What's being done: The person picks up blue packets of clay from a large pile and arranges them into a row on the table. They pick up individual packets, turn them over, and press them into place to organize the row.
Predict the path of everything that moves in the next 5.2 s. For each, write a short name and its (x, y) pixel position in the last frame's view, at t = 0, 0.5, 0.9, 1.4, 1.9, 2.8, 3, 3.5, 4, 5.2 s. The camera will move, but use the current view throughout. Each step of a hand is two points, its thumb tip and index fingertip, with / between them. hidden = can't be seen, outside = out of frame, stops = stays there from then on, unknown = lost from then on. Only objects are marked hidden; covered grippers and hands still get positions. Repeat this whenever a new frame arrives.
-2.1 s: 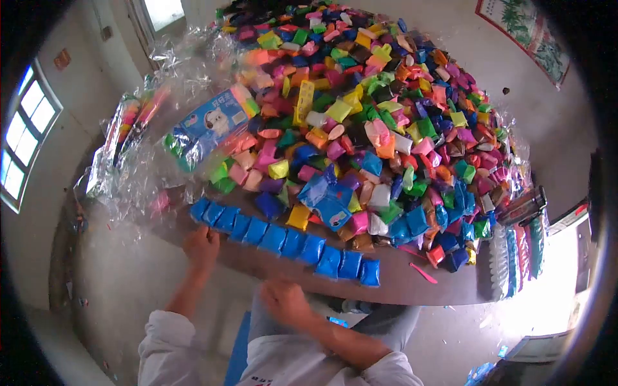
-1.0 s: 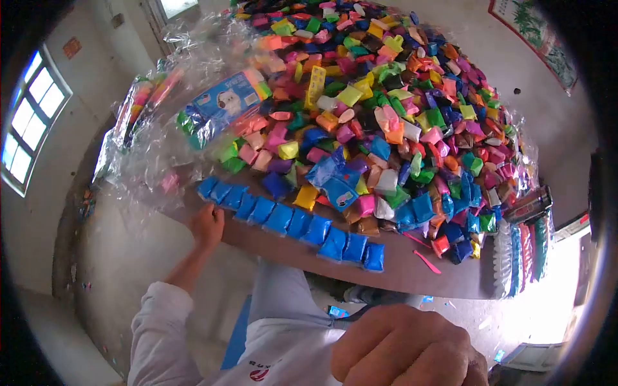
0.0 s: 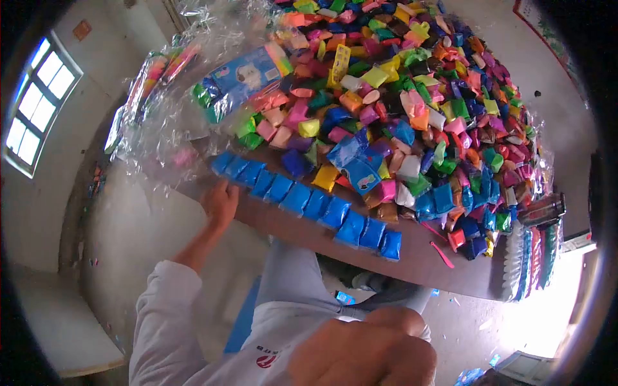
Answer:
dark blue clay packet: (337, 117) (337, 117) (337, 117) (331, 117) (338, 109) (427, 173) (413, 248) (412, 254) stops

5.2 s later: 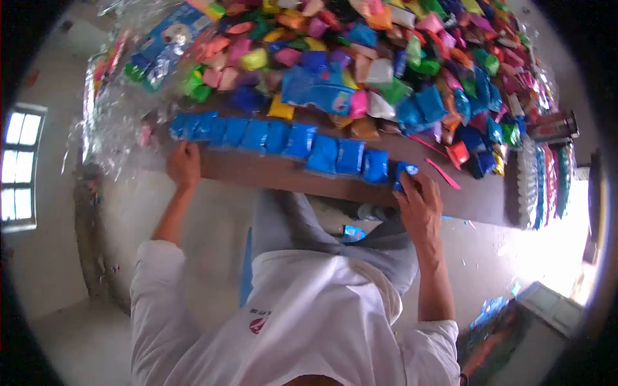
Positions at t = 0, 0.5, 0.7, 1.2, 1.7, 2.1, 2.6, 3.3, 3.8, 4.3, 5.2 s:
dark blue clay packet: (405, 176) (406, 171) (406, 172) (403, 174) (402, 172) (397, 170) (406, 167) stops
right hand: (401, 196)/(404, 177) (411, 188)/(407, 179) (410, 189)/(408, 181) (409, 192)/(409, 187) (410, 194)/(413, 184) (401, 188)/(402, 172) (411, 187)/(408, 177) (403, 184)/(404, 169) (403, 184)/(404, 170) (415, 186)/(411, 171) (408, 178)/(407, 171)

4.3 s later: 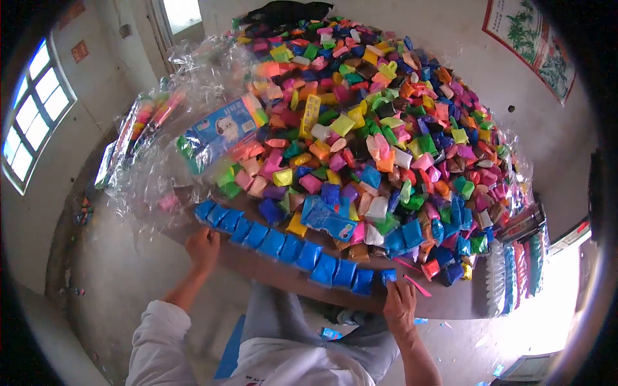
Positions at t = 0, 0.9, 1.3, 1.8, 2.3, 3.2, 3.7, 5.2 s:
right hand: (393, 295)/(391, 284) (388, 289)/(388, 284) (395, 294)/(395, 286) (386, 292)/(392, 282) (392, 298)/(394, 290) (388, 301)/(390, 292) (382, 301)/(385, 297) (383, 299)/(396, 286)

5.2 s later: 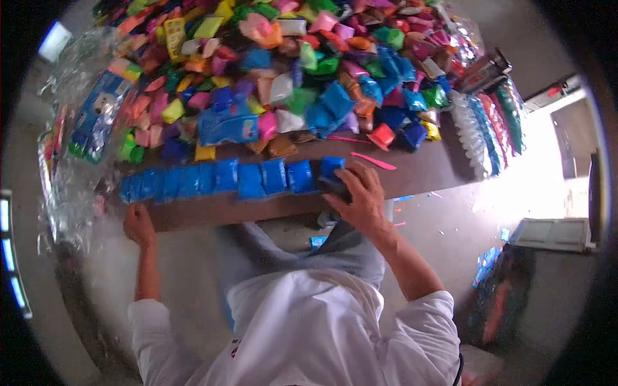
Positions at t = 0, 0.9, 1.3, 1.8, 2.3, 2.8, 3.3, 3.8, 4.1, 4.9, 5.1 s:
light blue clay packet: (189, 181) (189, 181) (189, 181) (189, 181) (189, 181) (182, 180) (201, 194) (201, 235) (198, 245) (224, 246) (233, 241)
right hand: (334, 192)/(340, 171) (340, 193)/(333, 177) (345, 193)/(337, 184) (327, 191)/(323, 182) (201, 229)/(196, 216) (177, 193)/(178, 179) (207, 194)/(193, 199) (206, 231)/(200, 232) (203, 239)/(195, 232) (231, 244)/(222, 230) (241, 242)/(234, 232)

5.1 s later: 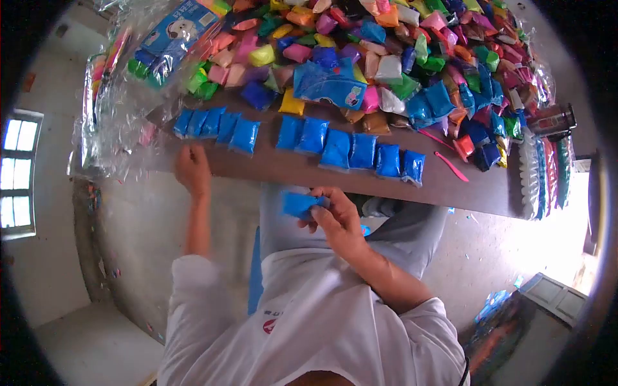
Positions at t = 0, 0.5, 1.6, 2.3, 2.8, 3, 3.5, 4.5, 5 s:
light blue clay packet: (301, 205) (320, 203) (307, 199) (296, 195) (296, 197) (287, 202) (276, 204) (293, 206) (296, 206)
light blue clay packet: (290, 133) (290, 133) (290, 133) (290, 133) (290, 133) (290, 133) (275, 138) stops
blue clay packet: (313, 136) (313, 136) (313, 136) (313, 136) (313, 136) hidden hidden (297, 137) (304, 139)
left hand: (196, 146)/(196, 151) (311, 208)/(312, 222) (279, 191)/(296, 207) (271, 187)/(286, 208) (267, 186)/(283, 206) (256, 193)/(270, 214) (243, 194)/(256, 218) (269, 196)/(274, 202) (271, 197)/(277, 211)
right hand: (317, 208)/(311, 196) (329, 218)/(333, 203) (319, 200)/(317, 199) (402, 169)/(419, 145) (338, 163)/(342, 129) (291, 157)/(286, 131) (282, 156)/(271, 138) (302, 156)/(296, 133) (358, 171)/(358, 158)

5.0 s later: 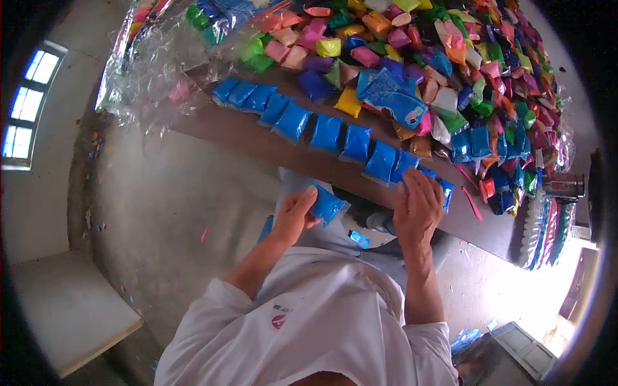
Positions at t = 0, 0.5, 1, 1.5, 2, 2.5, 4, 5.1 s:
light blue clay packet: (326, 205) (327, 206) (334, 207) (341, 204) (351, 204) (352, 198) (347, 186) (340, 186)
left hand: (312, 191)/(311, 206) (312, 187)/(313, 212) (324, 191)/(320, 199) (329, 185)/(330, 210) (338, 182)/(338, 204) (339, 188)/(342, 208) (339, 191)/(338, 206) (331, 189)/(330, 208)
right hand: (403, 188)/(407, 176) (370, 200)/(378, 178) (432, 204)/(447, 190) (437, 206)/(451, 195) (369, 220)/(362, 219) (369, 200)/(362, 208) (358, 208)/(347, 218) (351, 208)/(341, 214)

